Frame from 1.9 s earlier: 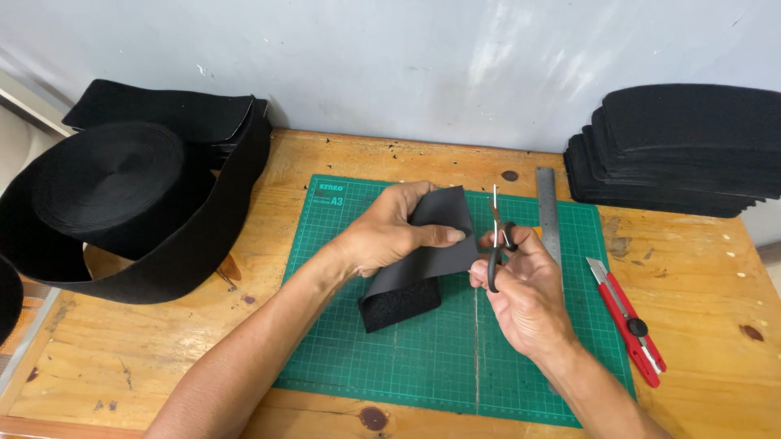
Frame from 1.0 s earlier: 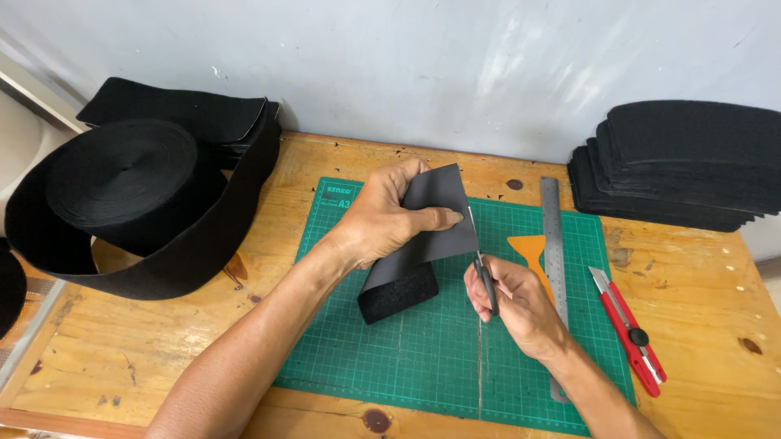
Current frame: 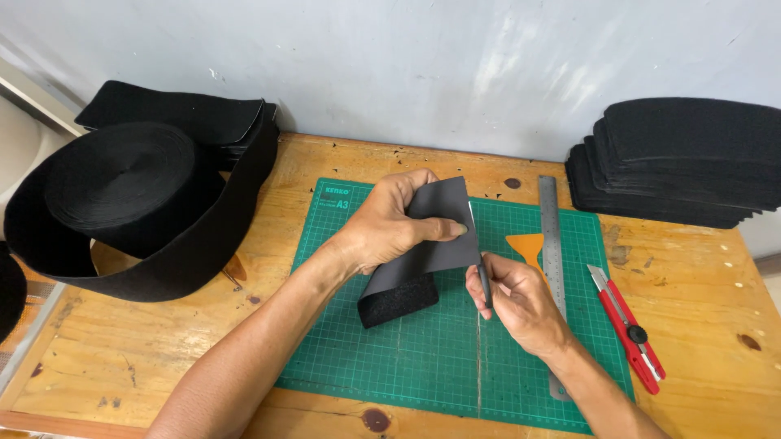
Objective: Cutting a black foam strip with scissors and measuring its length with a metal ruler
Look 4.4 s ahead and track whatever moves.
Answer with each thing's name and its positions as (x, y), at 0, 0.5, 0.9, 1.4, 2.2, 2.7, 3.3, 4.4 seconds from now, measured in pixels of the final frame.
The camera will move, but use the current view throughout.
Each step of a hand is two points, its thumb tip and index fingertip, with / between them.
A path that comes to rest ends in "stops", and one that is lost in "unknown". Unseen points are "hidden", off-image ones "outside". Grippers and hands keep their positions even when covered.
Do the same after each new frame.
black-handled scissors: (480, 256) (478, 258) (481, 256) (487, 256) (499, 242) (489, 254) stops
left hand: (461, 229)/(447, 212) (455, 210)/(448, 210) (458, 211)/(449, 213) (463, 216)/(454, 217) (456, 210)/(455, 217) stops
right hand: (465, 274)/(473, 298) (467, 280)/(473, 298) (468, 278)/(475, 301) (476, 277)/(479, 298) (492, 264)/(484, 280) (473, 278)/(478, 293) (471, 279)/(479, 300) (475, 273)/(481, 298)

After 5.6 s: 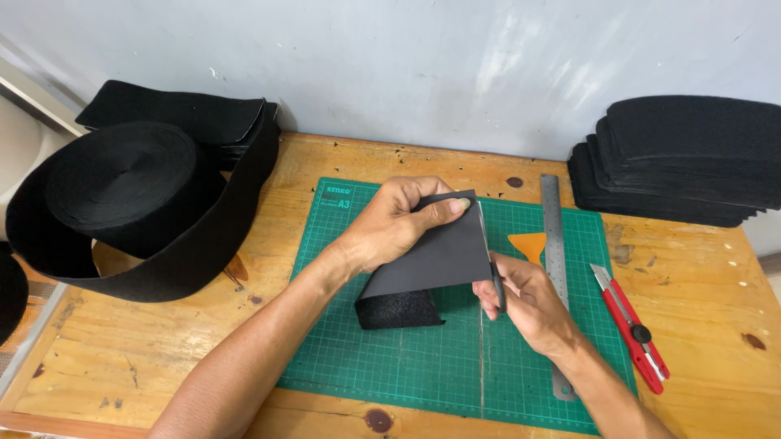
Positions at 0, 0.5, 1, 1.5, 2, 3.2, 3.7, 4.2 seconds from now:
black foam strip: (427, 263) (428, 269) (435, 282) (405, 256) (382, 199) (409, 263) (418, 280) (420, 284)
black-handled scissors: (492, 261) (489, 257) (525, 235) (577, 209) (615, 244) (645, 268) stops
left hand: (461, 206)/(459, 218) (463, 213)/(459, 227) (468, 247)/(468, 224) (405, 230)/(389, 232) (373, 175)/(355, 188) (414, 240)/(413, 230) (421, 264)/(418, 247) (423, 268)/(423, 243)
right hand: (478, 282)/(482, 299) (475, 278)/(482, 298) (498, 260)/(515, 242) (560, 226)/(562, 232) (599, 258)/(634, 273) (548, 266)/(562, 256) (559, 272)/(569, 259) (553, 271)/(569, 253)

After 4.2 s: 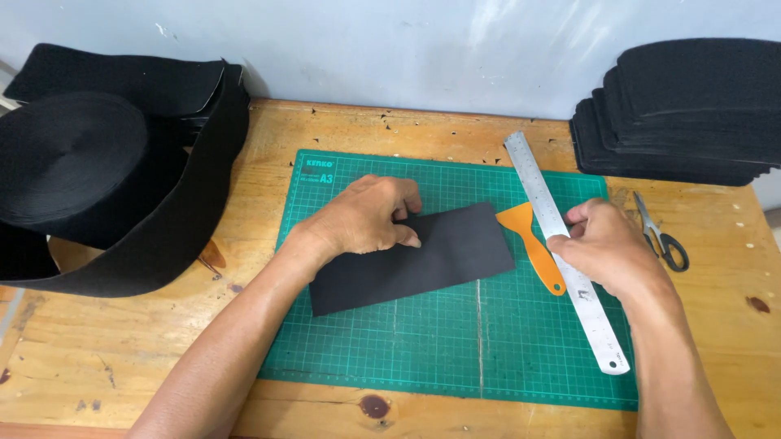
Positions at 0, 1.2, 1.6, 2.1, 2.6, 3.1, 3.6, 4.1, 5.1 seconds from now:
metal ruler: (560, 246) (468, 216) (392, 254) (390, 257) (380, 281) (381, 283) (381, 287) (399, 283) (399, 280)
left hand: (415, 245)/(414, 217) (391, 252)/(392, 247) (323, 265)/(320, 256) (314, 262)/(319, 265) (310, 289)/(310, 290) (310, 293)/(310, 290) (303, 301)/(311, 285) (306, 292)/(322, 274) (307, 293)/(322, 275)
right hand: (553, 241)/(570, 220) (576, 189)/(595, 179) (499, 248)/(487, 242) (504, 243)/(497, 239) (514, 251)/(500, 258) (510, 256)/(500, 263) (505, 258)/(500, 264) (518, 257)/(509, 257) (518, 256)/(512, 254)

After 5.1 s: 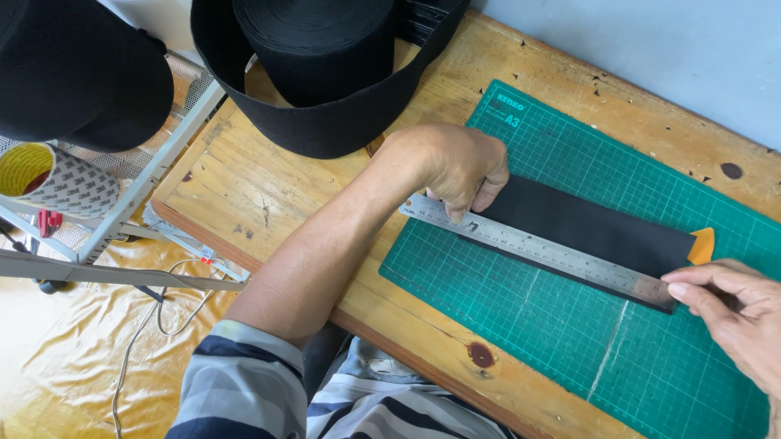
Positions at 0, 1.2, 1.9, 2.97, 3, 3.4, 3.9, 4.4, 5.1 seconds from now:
left hand: (452, 222)/(473, 210) (448, 221)/(464, 228) (459, 209)/(472, 219) (448, 227)/(474, 206) (448, 227)/(473, 205) (448, 226)/(472, 207) (455, 227)/(476, 205) stops
right hand: (673, 283)/(664, 278) (675, 282)/(656, 288) (673, 291)/(661, 288) (668, 300)/(664, 294) (667, 301)/(664, 294) (670, 298)/(667, 286) stops

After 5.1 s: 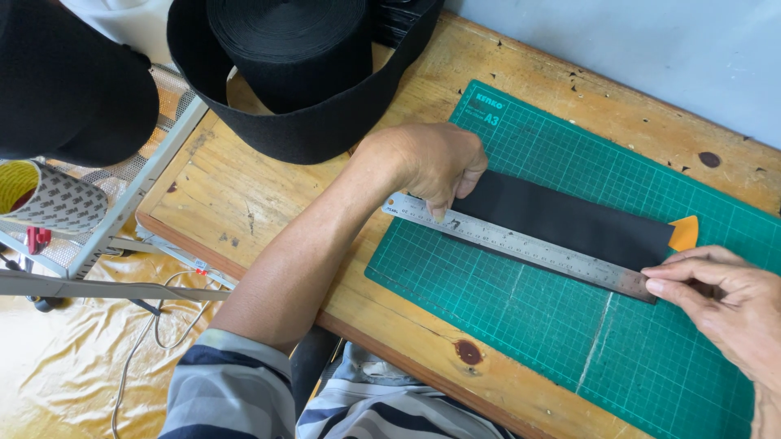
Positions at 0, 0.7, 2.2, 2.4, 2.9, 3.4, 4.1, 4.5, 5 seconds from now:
metal ruler: (517, 244) (519, 243) (543, 188) (543, 186) (542, 188) (545, 186) (547, 186) (550, 190) (554, 193)
left hand: (430, 217)/(458, 198) (434, 209)/(461, 196) (443, 148)/(459, 157) (445, 139)/(463, 153) (457, 154)/(469, 159) (458, 151)/(472, 157) (462, 151)/(475, 156) (461, 150)/(475, 156) (458, 145)/(477, 155)
right hand: (651, 282)/(647, 272) (655, 287)/(647, 280) (688, 220)/(677, 207) (669, 223)/(655, 218) (656, 239)/(656, 217) (663, 230)/(664, 210) (664, 232)/(666, 212) stops

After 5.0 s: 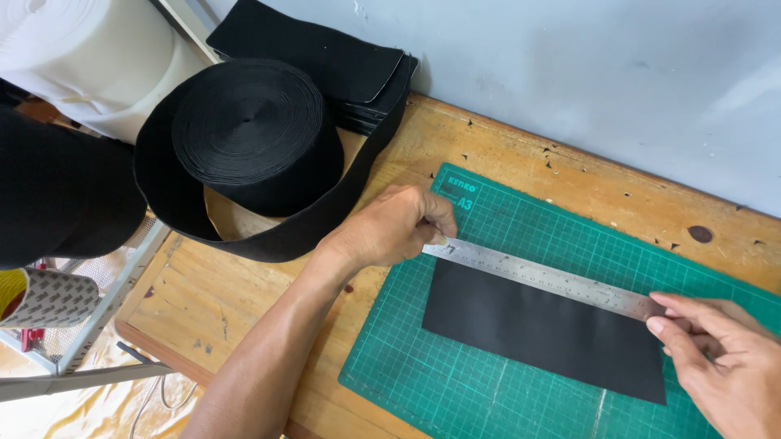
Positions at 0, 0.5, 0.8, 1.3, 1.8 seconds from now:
right hand: (657, 316)/(657, 296) (658, 318)/(665, 288) (658, 314)/(654, 299) (680, 316)/(669, 295) (677, 306)/(670, 285)

